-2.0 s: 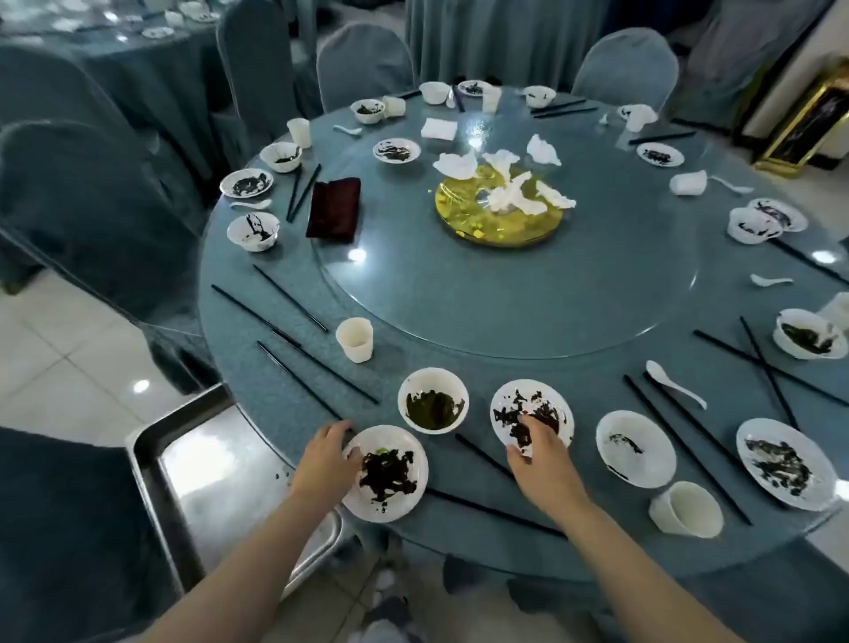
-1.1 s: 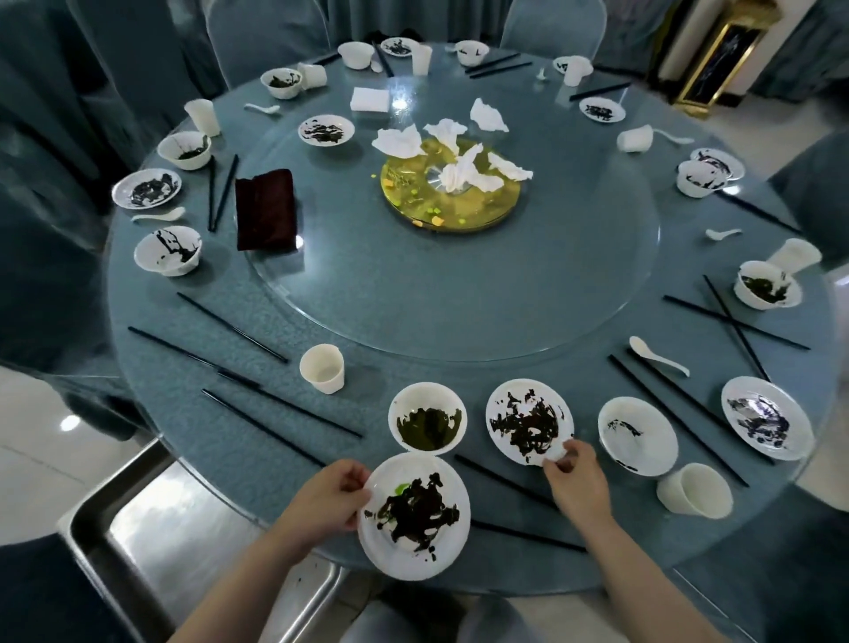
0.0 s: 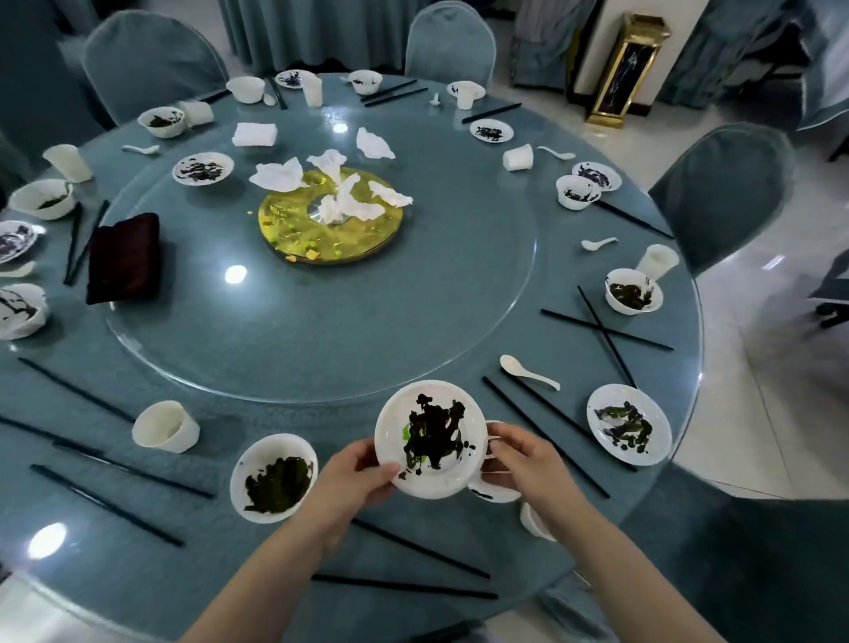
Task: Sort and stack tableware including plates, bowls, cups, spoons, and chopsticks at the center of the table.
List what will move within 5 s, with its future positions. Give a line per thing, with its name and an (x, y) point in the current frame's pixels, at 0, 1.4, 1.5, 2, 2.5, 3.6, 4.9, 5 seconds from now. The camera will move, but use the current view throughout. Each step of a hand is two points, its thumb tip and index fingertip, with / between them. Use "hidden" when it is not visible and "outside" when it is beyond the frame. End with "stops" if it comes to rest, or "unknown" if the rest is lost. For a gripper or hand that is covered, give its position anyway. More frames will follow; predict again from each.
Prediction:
white plate with green scraps: (629, 424) (452, 411) (435, 417) (382, 395) (362, 335) stops
white bowl with greens: (275, 479) (275, 479) (275, 479) (275, 479) (275, 479) (447, 448) (447, 331) (445, 329)
nearly empty white bowl: (495, 475) (495, 475) (495, 475) (495, 475) (495, 475) (484, 443) hidden hidden
left hand: (397, 467)/(395, 446) (397, 421)/(410, 417) (385, 417)/(397, 413) (341, 402)/(340, 383) (277, 438)/(280, 417) (408, 459)/(410, 459) (374, 465)/(367, 440) (372, 478)/(367, 448)
right hand: (493, 444)/(479, 435) (506, 415)/(501, 407) (484, 416)/(482, 408) (423, 383)/(424, 388) (429, 364)/(426, 371) (496, 448)/(494, 449) (479, 349)/(471, 355) (472, 348)/(463, 350)

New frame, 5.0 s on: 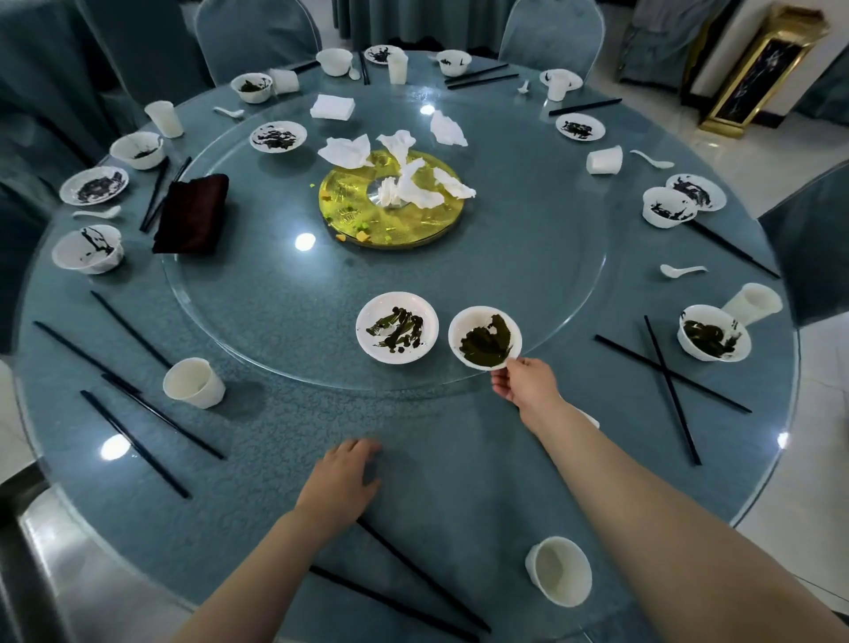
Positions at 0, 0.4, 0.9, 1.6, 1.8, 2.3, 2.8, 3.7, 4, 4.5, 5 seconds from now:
white bowl with greens: (484, 338) (475, 323) stops
black chopsticks: hidden hidden (572, 457) (552, 470) (551, 470) (507, 458) (427, 466) (279, 432) (237, 425) (276, 405) (258, 397)
black chopsticks: (409, 589) (409, 589) (408, 585) (385, 557) (384, 551) (403, 473) hidden hidden hidden hidden hidden
black chopsticks: (150, 431) (150, 431) (150, 431) (150, 431) (150, 431) (150, 431) (150, 431) (150, 431) (150, 431) (150, 430) (132, 439)
left hand: (377, 476)/(379, 444) (378, 504)/(385, 477) (396, 610)/(404, 549) (388, 579)/(385, 565) (380, 590)/(386, 561) (402, 463)/(402, 460) (420, 457)/(429, 442) (243, 419)/(254, 420) (212, 421)/(223, 422) (120, 455)/(160, 406) (102, 457)/(124, 441)
right hand: (509, 365)/(499, 364) (518, 396)/(516, 389) (601, 498)/(605, 488) (583, 503)/(590, 507) (581, 505)/(587, 507) (505, 465)/(512, 466) (432, 473)/(432, 471) (337, 438)/(318, 462) (234, 467)/(257, 458) (256, 434)/(278, 451) (233, 425)/(253, 443)

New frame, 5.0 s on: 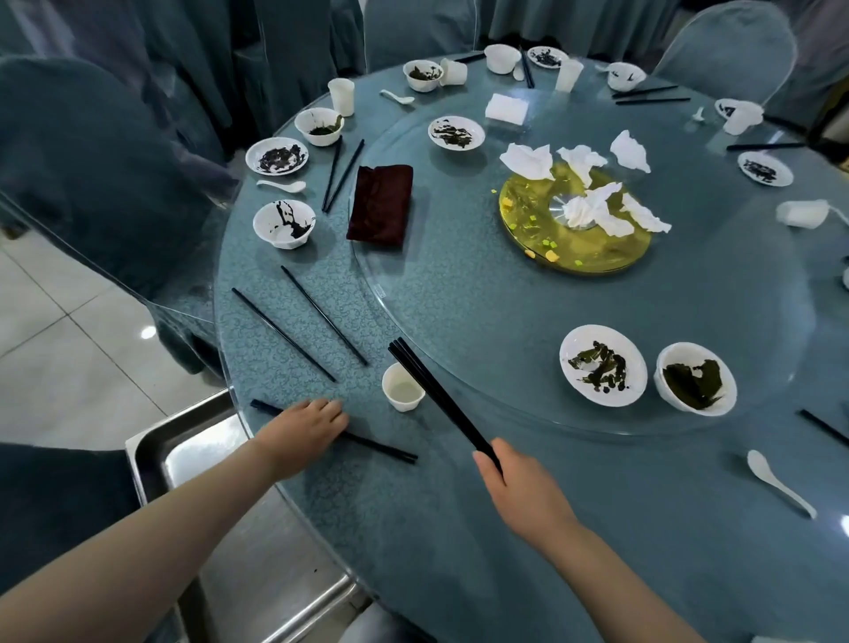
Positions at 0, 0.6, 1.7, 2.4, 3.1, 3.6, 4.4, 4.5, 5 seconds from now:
black chopsticks: (454, 411) (451, 386) (476, 385) (556, 409) (684, 504) (749, 488) (829, 532) (797, 523) (723, 531)
black chopsticks: (334, 431) (301, 352) (302, 340) (492, 422) hidden hidden hidden hidden hidden
black chopsticks: (305, 325) (305, 325) (315, 333) (491, 421) hidden hidden hidden hidden hidden
left hand: (310, 444)/(329, 431) (301, 352)/(340, 323) (305, 349)/(309, 341) (514, 362)/(505, 371) (684, 443)/(694, 468) (770, 436)/(787, 480) outside/(847, 537) (824, 486)/(810, 521) (744, 501)/(749, 509)
right hand: (478, 450)/(497, 473) (474, 426)/(491, 451) (492, 426)/(508, 454) (573, 468)/(585, 501) (715, 561)/(715, 590) (814, 576)/(790, 573) (832, 568)/(804, 566) (841, 549)/(825, 536) outside

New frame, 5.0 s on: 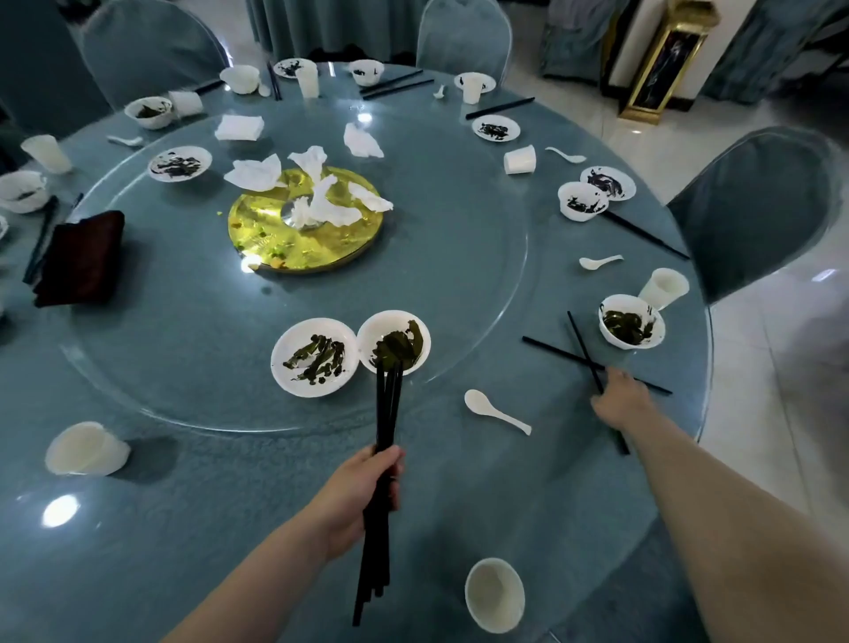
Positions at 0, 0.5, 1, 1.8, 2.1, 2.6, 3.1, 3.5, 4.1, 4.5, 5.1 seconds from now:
black chopsticks: (379, 488) (392, 480) (389, 475) (368, 448) (352, 413) (347, 412) (362, 404) (432, 313) (428, 303) (428, 304) (433, 313)
left hand: (401, 451)/(403, 457) (401, 453)/(418, 442) (385, 447)/(412, 439) (365, 424)/(375, 421) (345, 393)/(355, 389) (355, 406)/(365, 405) (373, 401)/(384, 401) (334, 418)/(328, 401) (309, 454)/(309, 415) (311, 455)/(310, 413) (312, 453)/(308, 405)
right hand: (595, 399)/(607, 380) (604, 408)/(603, 404) (509, 435)/(510, 432) (414, 462)/(418, 456) (455, 459)/(427, 478) (388, 478)/(396, 472) (391, 470)/(414, 475) (450, 364)/(470, 376) (453, 339)/(470, 346) (451, 342)/(467, 337) (465, 359)/(481, 338)

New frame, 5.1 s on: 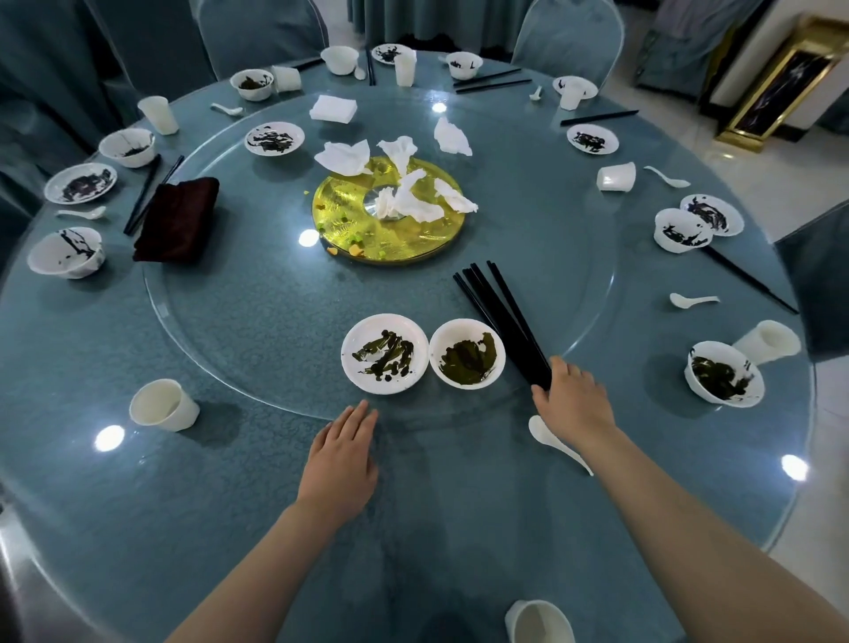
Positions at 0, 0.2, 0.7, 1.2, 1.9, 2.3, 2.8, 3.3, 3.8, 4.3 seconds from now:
white cup: (163, 406) (163, 406) (163, 406) (163, 406) (163, 406) (197, 409) (320, 438) (361, 448) (343, 399) (297, 353)
white cup: (540, 623) (540, 623) (528, 617) (497, 563) (346, 472) (353, 463) (361, 434) (399, 440) (349, 393) (298, 350)
left hand: (370, 450)/(371, 401) (374, 456)/(373, 406) (383, 503)/(385, 458) (325, 508)/(331, 468) (186, 427)/(131, 404) (220, 426)/(192, 394) (340, 470)/(337, 404) (388, 482)/(377, 404) (358, 424)/(330, 383) (318, 368)/(282, 346)
right hand: (537, 383)/(555, 362) (542, 422)/(553, 396) outside/(512, 564) (474, 612)/(476, 539) (293, 486)/(311, 432) (308, 478)/(344, 416) (321, 463)/(348, 394) (359, 472)/(381, 405) (505, 436)/(505, 418) (565, 458)/(562, 452)

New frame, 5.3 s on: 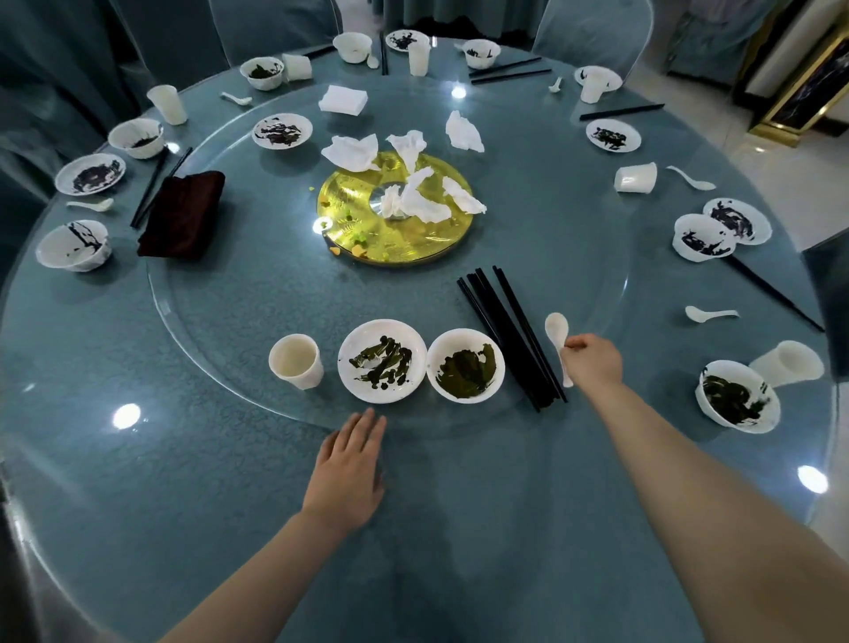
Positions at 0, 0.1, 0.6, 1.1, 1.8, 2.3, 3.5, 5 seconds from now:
white soup spoon: (560, 342) (553, 334) (548, 321) stops
left hand: (383, 466)/(380, 408) (380, 470)/(378, 409) (388, 467)/(381, 408) (396, 479)/(396, 424) outside outside outside outside
right hand: (571, 351)/(558, 353) (567, 341)/(558, 345) (565, 332)/(560, 333) (564, 464)/(568, 444) outside unknown

